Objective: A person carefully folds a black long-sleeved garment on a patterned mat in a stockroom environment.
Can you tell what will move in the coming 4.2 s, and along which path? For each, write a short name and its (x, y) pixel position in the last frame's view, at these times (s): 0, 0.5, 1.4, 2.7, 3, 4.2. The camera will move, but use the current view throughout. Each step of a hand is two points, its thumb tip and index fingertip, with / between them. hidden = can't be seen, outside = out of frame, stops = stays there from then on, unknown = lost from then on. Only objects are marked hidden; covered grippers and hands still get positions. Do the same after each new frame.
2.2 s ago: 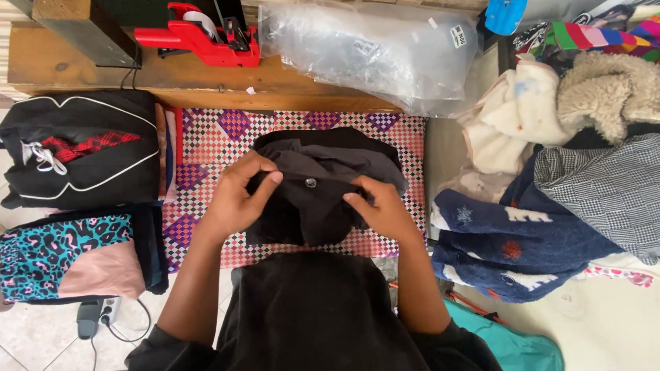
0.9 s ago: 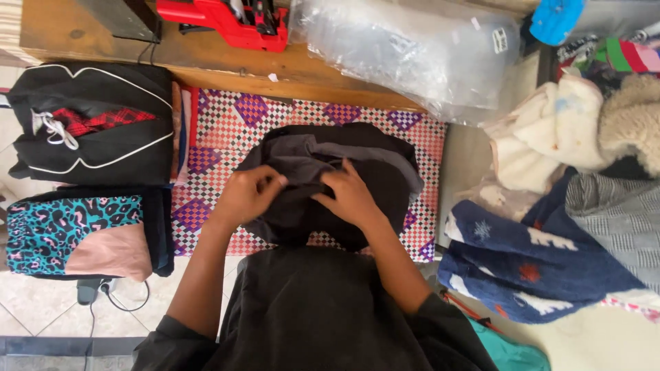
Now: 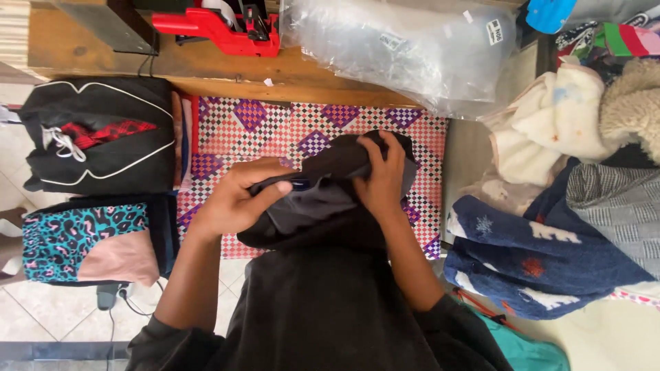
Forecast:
black buttoned blazer: (328, 194) (329, 198) (277, 191) (301, 188) (300, 191) (286, 192)
left hand: (288, 183)/(302, 180) (298, 201)/(274, 152) (184, 167)/(187, 174) (317, 196)/(320, 186) (302, 186)/(312, 177) (266, 183)/(271, 183)
right hand: (359, 175)/(362, 140) (372, 166)/(380, 159) (356, 140)/(351, 157) (326, 212)/(329, 198) (338, 198)/(339, 189) (314, 207)/(310, 209)

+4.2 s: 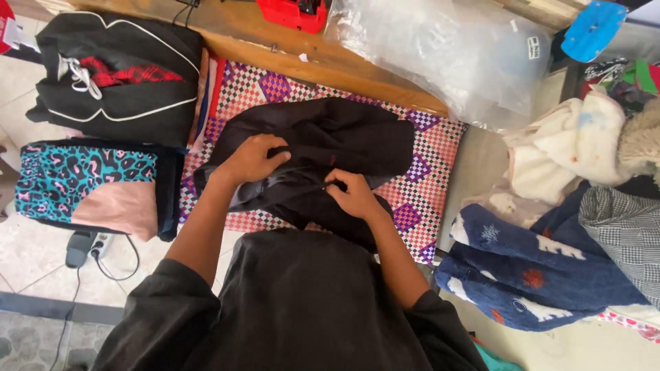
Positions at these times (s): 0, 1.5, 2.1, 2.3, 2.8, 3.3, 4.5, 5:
left hand: (287, 151)/(291, 153) (327, 192)/(331, 180) (326, 175)/(330, 173) (325, 176)/(331, 170) (326, 183)/(332, 170) (328, 180)/(330, 170) (321, 182)/(327, 176) (353, 184)/(350, 174)
right hand: (328, 185)/(323, 187) (338, 177)/(335, 174) (330, 180)/(331, 174) (329, 181)/(330, 176) (335, 182)/(334, 181) (337, 179)/(332, 172) (333, 184)/(344, 168) (357, 204)/(353, 198)

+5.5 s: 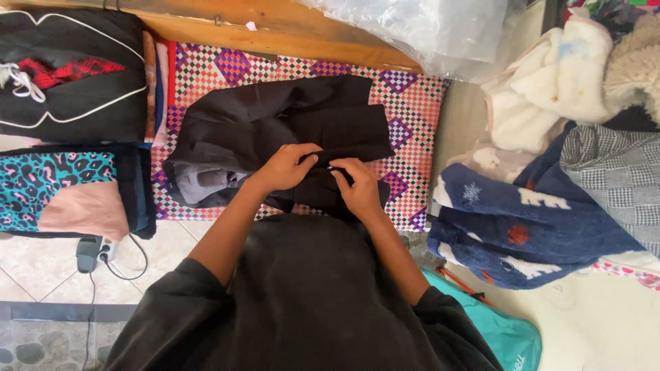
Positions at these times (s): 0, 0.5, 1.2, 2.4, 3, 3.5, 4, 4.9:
black buttoned blazer: (284, 141) (282, 139) (280, 139) (270, 147) (282, 146) (286, 148) (309, 124) (303, 145)
left hand: (315, 157)/(323, 153) (324, 165)/(325, 152) (318, 165)/(327, 156) (305, 173)/(316, 164) (236, 134)/(206, 93) (235, 119)/(237, 98) (255, 196)/(246, 172) (283, 177)/(274, 139)
right hand: (333, 169)/(329, 161) (334, 165)/(328, 162) (328, 169)/(328, 164) (331, 169)/(333, 168) (347, 148)/(370, 132) (362, 152)/(373, 132) (367, 196)/(383, 177) (339, 191)/(354, 157)

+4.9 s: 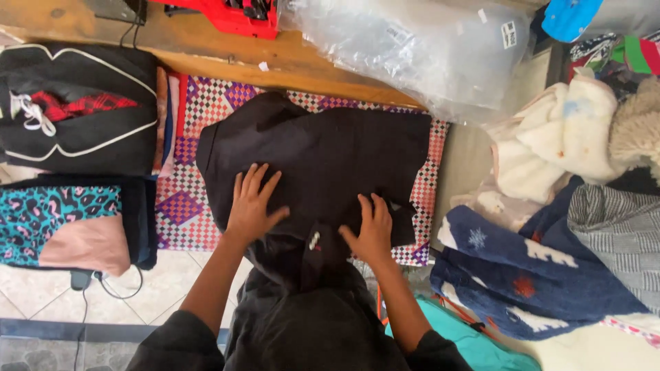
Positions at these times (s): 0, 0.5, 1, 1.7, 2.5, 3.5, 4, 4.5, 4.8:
left hand: (288, 211)/(280, 174) (251, 173)/(247, 165) (222, 123)/(223, 128) (250, 76)/(245, 71) (284, 145)/(274, 116) (265, 230)/(260, 197) (223, 206)/(187, 178) (264, 225)/(257, 196) (227, 270)/(233, 243)
right hand: (343, 227)/(360, 194) (363, 207)/(370, 204) (391, 155)/(393, 150) (387, 140)/(394, 138) (359, 151)/(374, 129) (356, 231)/(371, 207) (406, 206)/(412, 206) (350, 231)/(363, 208) (372, 257)/(373, 243)

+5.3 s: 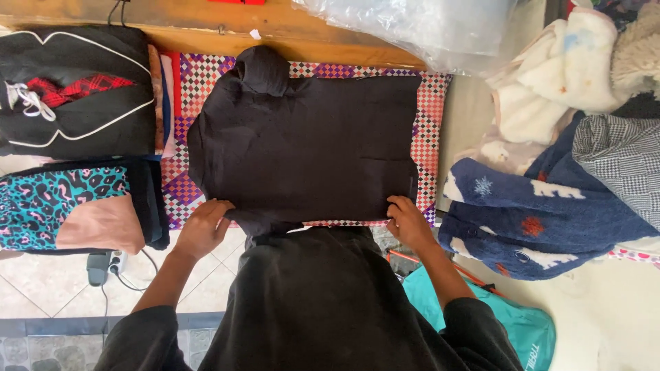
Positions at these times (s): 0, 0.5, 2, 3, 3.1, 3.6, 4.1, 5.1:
black buttoned blazer: (306, 147) (306, 137) (301, 136) (308, 130) stops
left hand: (230, 217)/(232, 209) (234, 152)/(228, 150) (236, 154)/(219, 139) (309, 157)/(289, 124) (308, 156)/(289, 125) (284, 157)/(270, 124) (259, 165)/(255, 160) (279, 170)/(278, 148)
right hand: (393, 219)/(391, 215) (406, 158)/(405, 156) (343, 173)/(351, 151) (354, 109)/(353, 84) (363, 98)/(354, 76) (375, 136)/(380, 145) (371, 159)/(381, 155) (360, 155)/(365, 134)

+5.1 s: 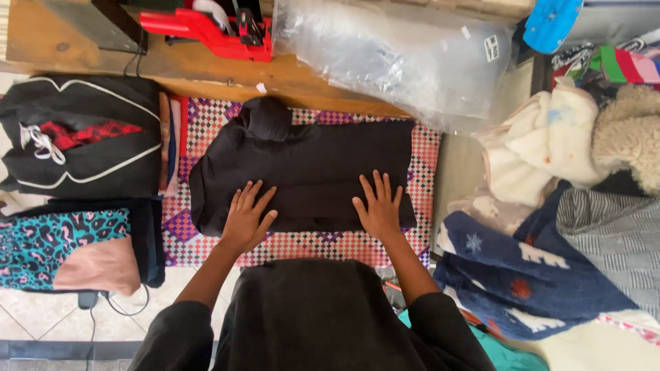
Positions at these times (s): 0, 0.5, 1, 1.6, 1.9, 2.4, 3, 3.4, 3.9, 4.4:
black buttoned blazer: (304, 175) (302, 176) (305, 189) (301, 191) (298, 192) (301, 195) (301, 192) (306, 191) (304, 190) (301, 188)
left hand: (276, 211)/(275, 189) (248, 141)/(237, 119) (227, 175)/(234, 168) (265, 163)/(269, 156) (278, 240)/(283, 214) (262, 208)/(261, 183) (252, 177)/(251, 173) (293, 187)/(292, 160) (284, 184)/(271, 154) (351, 203)/(348, 175)
right hand: (355, 198)/(361, 177) (373, 134)/(364, 114) (380, 180)/(373, 166) (335, 175)/(339, 168) (287, 167)/(306, 162) (374, 199)/(376, 191) (391, 196)/(397, 180) (359, 183)/(370, 161) (366, 185)/(376, 164) (378, 189)/(418, 174)

